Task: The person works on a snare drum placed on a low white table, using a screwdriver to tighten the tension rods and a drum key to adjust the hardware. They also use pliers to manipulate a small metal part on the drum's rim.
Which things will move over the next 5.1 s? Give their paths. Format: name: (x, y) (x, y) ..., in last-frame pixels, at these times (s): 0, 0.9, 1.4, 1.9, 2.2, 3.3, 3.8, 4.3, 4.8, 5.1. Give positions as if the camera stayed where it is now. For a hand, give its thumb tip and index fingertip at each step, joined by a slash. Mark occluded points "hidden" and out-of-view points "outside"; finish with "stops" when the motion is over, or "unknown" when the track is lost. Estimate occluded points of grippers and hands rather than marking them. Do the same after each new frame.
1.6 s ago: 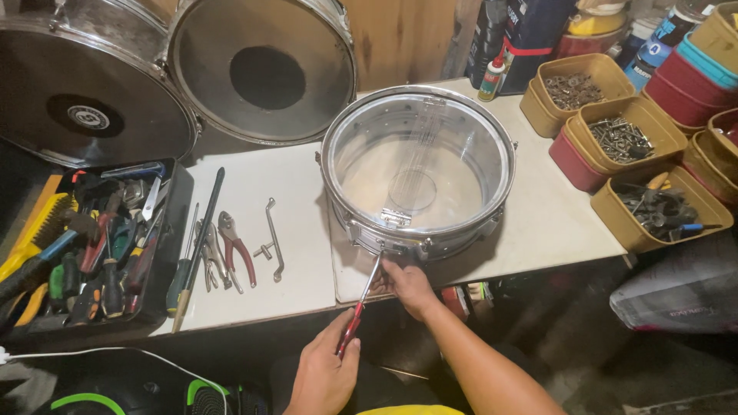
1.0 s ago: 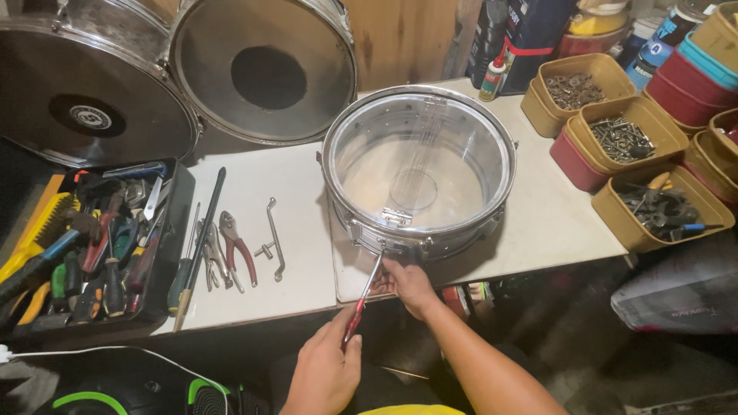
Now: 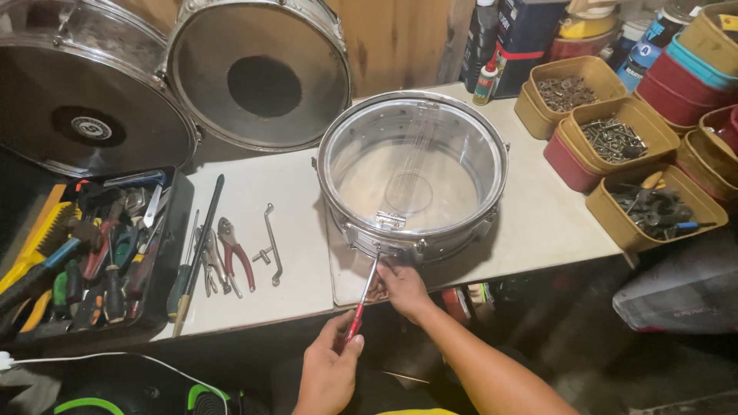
left hand: (357, 338)/(357, 314) (351, 327)/(362, 338) (343, 332)/(352, 339) (339, 332)/(348, 341) (351, 335)/(343, 335) (352, 335)/(344, 333) (342, 329)/(346, 337) (357, 354)/(351, 339) (360, 357)/(355, 338) (365, 361)/(363, 340)
right hand: (377, 265)/(372, 284) (378, 263)/(373, 274) (377, 262)/(374, 276) (377, 260)/(373, 280) (377, 260)/(373, 279) (378, 263)/(373, 277) (378, 263)/(373, 264) (381, 262)/(372, 270) stops

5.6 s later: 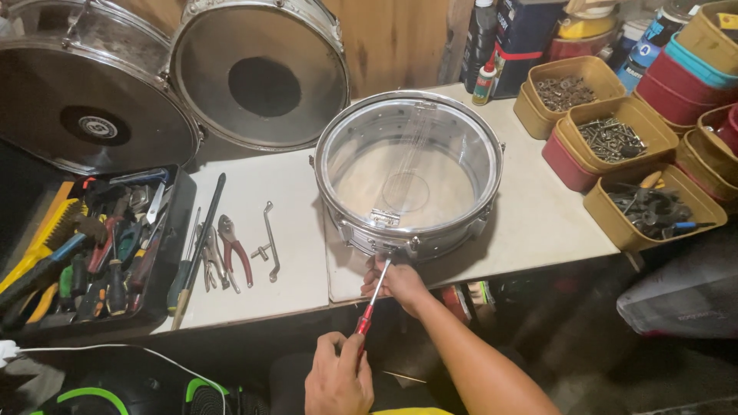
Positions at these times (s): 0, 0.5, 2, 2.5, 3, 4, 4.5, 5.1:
red-handled screwdriver: (370, 307) (373, 308) (373, 309) (373, 308) (363, 308) (337, 300) (317, 254) (348, 191)
left hand: (361, 356)/(360, 336) (373, 357)/(368, 330) (364, 336)/(370, 350) (371, 342)/(362, 344) (362, 348)/(357, 341) (339, 337)/(336, 327) (333, 290)/(325, 280) (355, 212)/(350, 213)

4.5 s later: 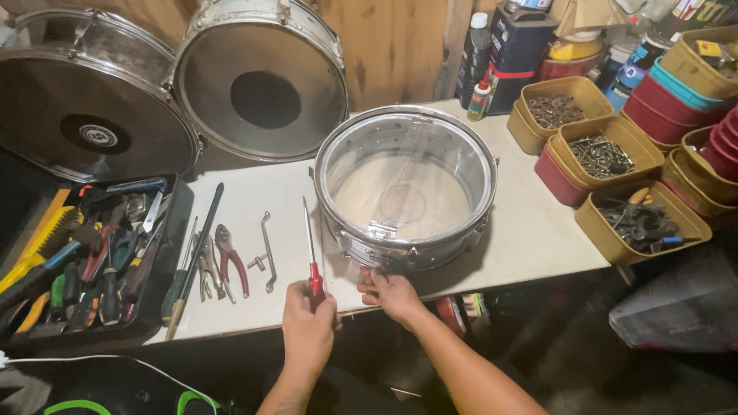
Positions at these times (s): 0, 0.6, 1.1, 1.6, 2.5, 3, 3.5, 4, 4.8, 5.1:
red-handled screwdriver: (314, 265) (345, 204) (320, 195) (394, 207) (395, 209) (394, 213) (390, 208) (388, 206) (392, 219) (392, 220)
left hand: (329, 301)/(321, 291) (352, 224)/(347, 225) (337, 213)/(329, 224) (372, 223)/(372, 224) (375, 228)/(376, 226) (372, 225)/(370, 227) (368, 224)/(362, 223) (366, 222)/(361, 223) (370, 226)/(366, 229) (372, 224)/(364, 229)

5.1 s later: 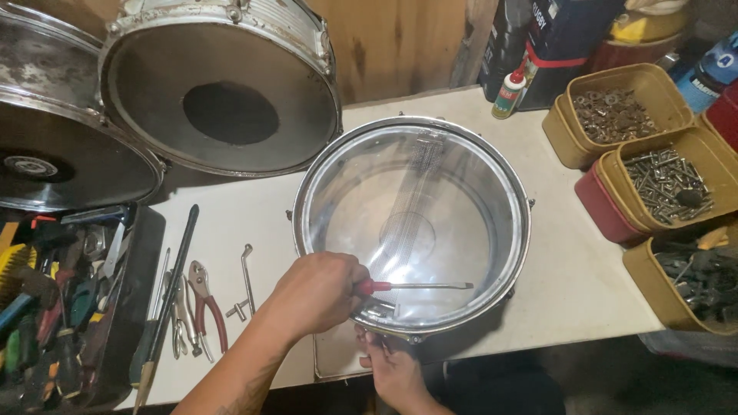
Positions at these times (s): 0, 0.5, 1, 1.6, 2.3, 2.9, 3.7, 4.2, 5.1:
red-handled screwdriver: (389, 286) (387, 285) (387, 285) (375, 268) (334, 390) (331, 395) (338, 387) (338, 390) (333, 397)
left hand: (363, 292)/(352, 296) (359, 294)/(352, 298) (359, 295)/(350, 298) (356, 293)/(349, 286) outside/(321, 406) outside/(317, 411) outside outside/(327, 411) outside/(319, 413)

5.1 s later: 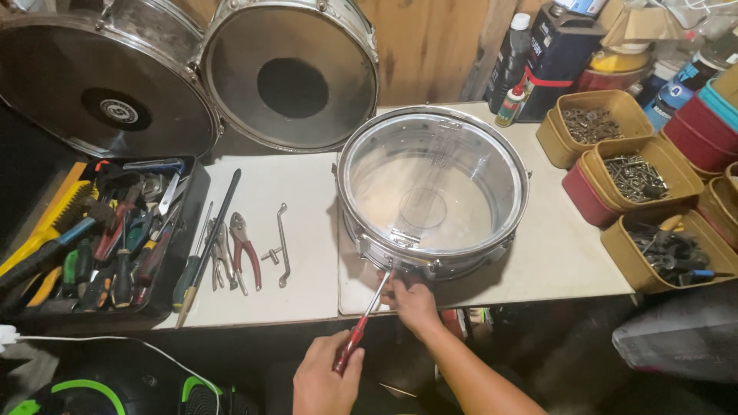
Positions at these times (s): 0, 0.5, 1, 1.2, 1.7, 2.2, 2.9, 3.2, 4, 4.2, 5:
red-handled screwdriver: (364, 319) (359, 315) (364, 316) (364, 317) (365, 316) (366, 318) (364, 318) (375, 325) (382, 323) stops
left hand: (356, 351)/(351, 333) (350, 348)/(345, 327) (350, 347)/(348, 335) (345, 348)/(349, 334) (345, 349)/(349, 335) (356, 359)/(352, 336) (354, 349)/(351, 330) (362, 358)/(363, 345) (367, 348)/(379, 345) (366, 348)/(382, 348) (368, 356)/(384, 356)

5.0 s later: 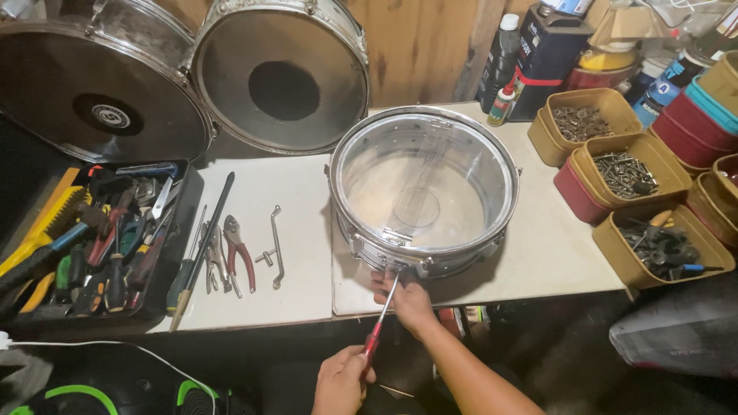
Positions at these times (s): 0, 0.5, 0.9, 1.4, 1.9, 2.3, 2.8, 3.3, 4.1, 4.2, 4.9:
left hand: (361, 357)/(377, 357) (368, 353)/(367, 343) (363, 351)/(377, 365) (369, 352)/(382, 358) (367, 352)/(381, 354) (366, 352)/(380, 354) (369, 354)/(379, 348) (371, 346)/(385, 351) (374, 345)/(384, 356) (376, 341)/(386, 356) (378, 333)/(384, 362)

